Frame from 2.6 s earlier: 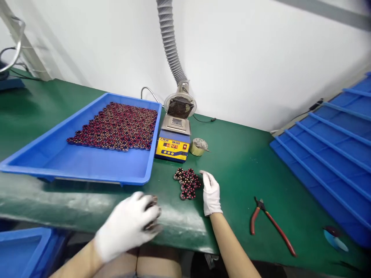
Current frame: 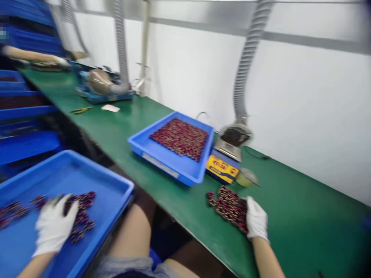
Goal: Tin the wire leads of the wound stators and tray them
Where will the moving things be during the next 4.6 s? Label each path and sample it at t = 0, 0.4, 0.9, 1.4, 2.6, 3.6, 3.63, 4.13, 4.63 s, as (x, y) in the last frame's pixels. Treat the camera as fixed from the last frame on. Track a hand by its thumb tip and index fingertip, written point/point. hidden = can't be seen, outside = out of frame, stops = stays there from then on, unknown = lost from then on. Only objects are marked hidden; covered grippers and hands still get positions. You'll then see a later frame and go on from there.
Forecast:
handful of red wound stators: (70, 205) (149, 197) (227, 190) (231, 189) (237, 202) (191, 156) (191, 156) (194, 158) (202, 156)
left hand: (80, 200)/(79, 195) (208, 215)/(215, 210) (216, 205)/(221, 202) (214, 195)/(215, 194) (221, 205)/(224, 207) (187, 171)/(192, 167) (187, 172)/(193, 168) (192, 174)/(195, 170) (198, 170)/(200, 166)

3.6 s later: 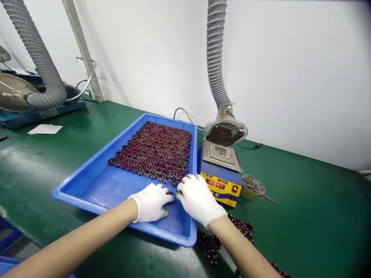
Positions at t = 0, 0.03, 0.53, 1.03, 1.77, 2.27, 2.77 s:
handful of red wound stators: (167, 193) (167, 193) (173, 195) (185, 185) (188, 184) (191, 186) (191, 186)
left hand: (168, 213)/(175, 200) (168, 215)/(176, 200) (175, 219)/(179, 204) (184, 204)/(186, 192) (179, 191)/(178, 179) (185, 213)/(186, 202) (186, 196)/(184, 189)
right hand: (178, 192)/(180, 194) (178, 190)/(180, 192) (208, 206)/(202, 206) outside outside unknown

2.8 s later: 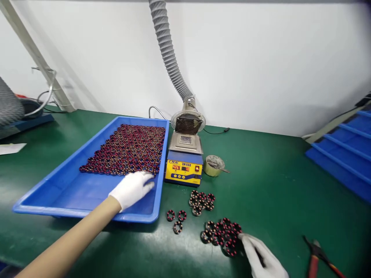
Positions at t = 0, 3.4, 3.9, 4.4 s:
left hand: (153, 183)/(154, 179) outside outside outside

